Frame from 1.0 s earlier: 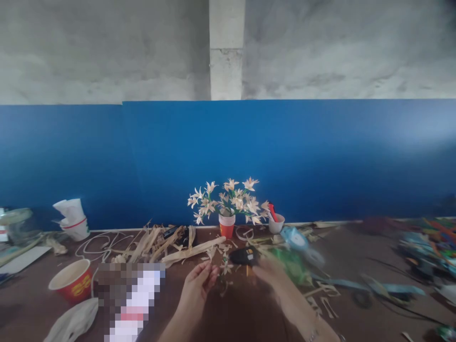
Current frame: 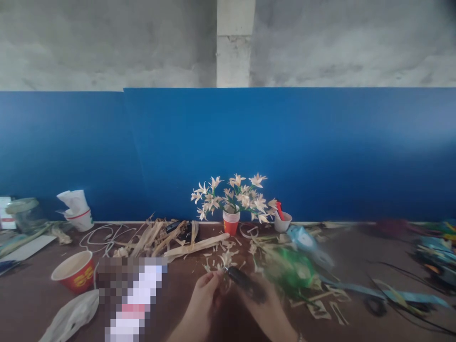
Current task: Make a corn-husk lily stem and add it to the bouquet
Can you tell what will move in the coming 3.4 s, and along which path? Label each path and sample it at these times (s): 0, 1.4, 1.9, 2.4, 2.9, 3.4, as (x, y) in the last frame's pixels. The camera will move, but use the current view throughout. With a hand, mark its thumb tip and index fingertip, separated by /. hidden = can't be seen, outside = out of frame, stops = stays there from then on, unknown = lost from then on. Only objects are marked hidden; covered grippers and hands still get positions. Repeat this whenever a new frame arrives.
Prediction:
black hot glue gun: (244, 281) (247, 278) (247, 279) (243, 277) (250, 266) (250, 262)
corn-husk lily flower: (226, 260) (228, 260) (228, 260) (225, 258) (223, 257) (240, 290)
left hand: (226, 271)/(223, 283) (226, 271)/(222, 284) (226, 271)/(222, 285) (224, 269)/(222, 281) (224, 271)/(222, 277) (241, 304)/(243, 307)
right hand: (242, 287)/(241, 282) (243, 287)/(244, 286) (245, 286)/(243, 284) (240, 288)/(238, 285) (246, 282)/(241, 280) (251, 275)/(237, 267)

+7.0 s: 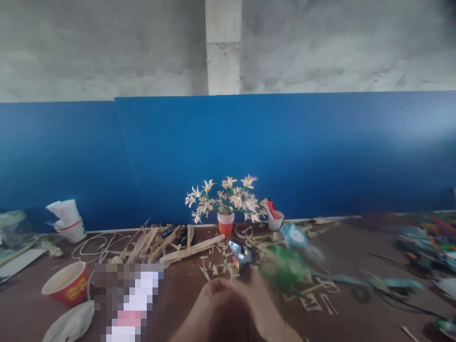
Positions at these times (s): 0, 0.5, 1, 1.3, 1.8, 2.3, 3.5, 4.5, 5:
black hot glue gun: (242, 255) (240, 257) (242, 256) (242, 257) (243, 257) (235, 261) (252, 259) (255, 257) (255, 255)
left hand: (235, 289)/(232, 288) (238, 292)/(228, 297) (235, 291)/(227, 295) (232, 288)/(231, 292) (215, 276)/(214, 274) (244, 302)/(241, 283) (203, 278)/(207, 274) (207, 237)/(208, 240) (218, 230)/(216, 230)
right hand: (231, 282)/(234, 270) (231, 286)/(232, 267) (232, 284)/(233, 268) (234, 283)/(234, 266) (237, 275)/(234, 269) (232, 282)/(226, 270) (241, 271)/(241, 267) (246, 269)/(245, 264) (249, 268)/(247, 258)

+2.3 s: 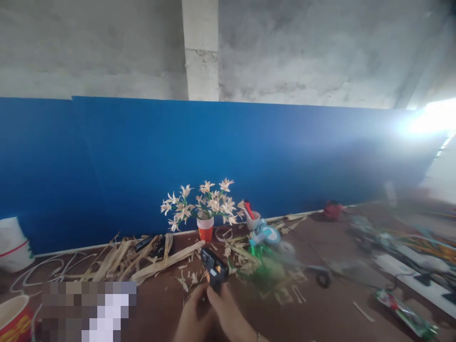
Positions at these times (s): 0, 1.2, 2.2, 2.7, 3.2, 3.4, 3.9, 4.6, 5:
black hot glue gun: (214, 266) (231, 262) (234, 259) (234, 257) (234, 255) (234, 254) (236, 251) (232, 252) (225, 255)
translucent glue stick: hidden hidden hidden hidden (231, 270) (228, 271) (227, 272) (222, 288) (209, 303)
left hand: (222, 307)/(220, 288) (182, 289)/(186, 284) (186, 244)/(187, 247) (198, 236)/(197, 236) (227, 279)/(230, 290) (226, 273)/(231, 289) (223, 273)/(227, 285) (224, 272)/(228, 288) (223, 271)/(220, 283)
right hand: (211, 288)/(206, 277) (220, 275)/(220, 271) (225, 272)/(225, 268) (228, 271)/(226, 261) unknown

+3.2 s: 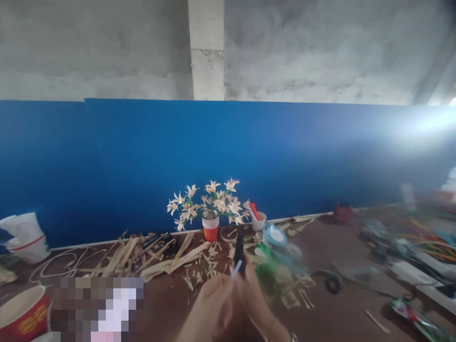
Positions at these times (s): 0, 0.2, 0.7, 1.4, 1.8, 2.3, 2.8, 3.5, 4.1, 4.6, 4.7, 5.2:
corn-husk lily flower: (211, 273) (211, 273) (211, 273) (211, 273) (211, 273) (211, 273) (211, 273) (211, 273) (211, 273) (217, 266) (218, 268) (225, 272)
translucent glue stick: (236, 271) (233, 272) (232, 272) (227, 288) (214, 303) (221, 311) (274, 283) (277, 266) (278, 274) (285, 282) (285, 283) (288, 287)
left hand: (232, 279)/(235, 291) (231, 274)/(235, 290) (228, 273)/(232, 286) (229, 273)/(233, 288) (228, 272)/(225, 283) (230, 277)/(227, 286) (220, 263)/(222, 280) (222, 275)/(222, 269) (206, 282)/(209, 280) (214, 274)/(217, 280) (220, 277)/(222, 285) (226, 286)/(228, 292)

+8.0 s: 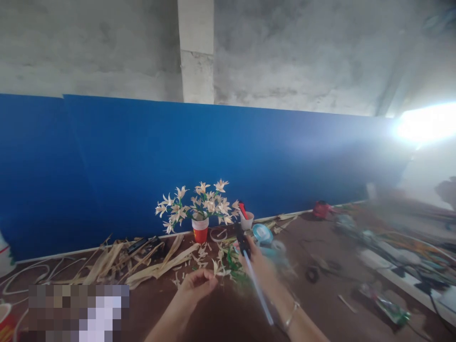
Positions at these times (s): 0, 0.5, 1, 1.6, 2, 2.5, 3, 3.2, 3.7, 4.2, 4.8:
black hot glue gun: (242, 241) (285, 243) (266, 253) (281, 249) (250, 250) (224, 273) (224, 273) (225, 273) (226, 272) (230, 261) (229, 262)
corn-husk lily flower: (220, 271) (221, 272) (221, 273) (219, 268) (206, 254) (204, 254) (203, 257) (203, 257) (203, 256) (235, 293) (227, 286)
translucent glue stick: (259, 290) (295, 274) (287, 292) (280, 281) (306, 296) (277, 298) (277, 298) (277, 298) (279, 300) (227, 313) (224, 314)
left hand: (218, 280)/(213, 285) (220, 282)/(215, 287) (220, 281)/(216, 286) (219, 278)/(215, 283) (208, 264)/(205, 271) (207, 265)/(204, 272) (207, 268)/(207, 274) (207, 268)/(207, 274) (207, 267)/(207, 274) (236, 310)/(233, 313) (226, 300)/(224, 304)
right hand: (243, 253)/(238, 241) (281, 253)/(279, 245) (268, 267)/(264, 258) (286, 259)/(282, 249) (251, 261)/(250, 249) (220, 281)/(220, 275) (221, 280)/(222, 275) (221, 280)/(222, 275) (221, 278)/(221, 275) (235, 273)/(231, 263) (232, 278)/(227, 265)

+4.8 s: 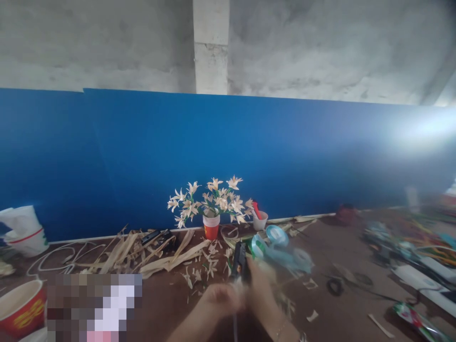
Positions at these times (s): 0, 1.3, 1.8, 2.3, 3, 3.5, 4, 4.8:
black hot glue gun: (240, 261) hidden hidden (239, 271) (240, 259) (238, 259) (237, 258) hidden
corn-husk lily flower: (239, 288) (217, 256) (217, 256) (214, 255) (239, 285) (234, 281) (231, 277) (214, 256)
translucent glue stick: (235, 315) hidden hidden (276, 312) (239, 315) (236, 314) (232, 316) hidden
left hand: (238, 303)/(235, 306) (222, 267)/(221, 274) (222, 268)/(220, 275) (221, 267)/(217, 273) (241, 300)/(236, 303) (237, 299)/(234, 305) (234, 295)/(231, 300) (221, 270)/(216, 274)

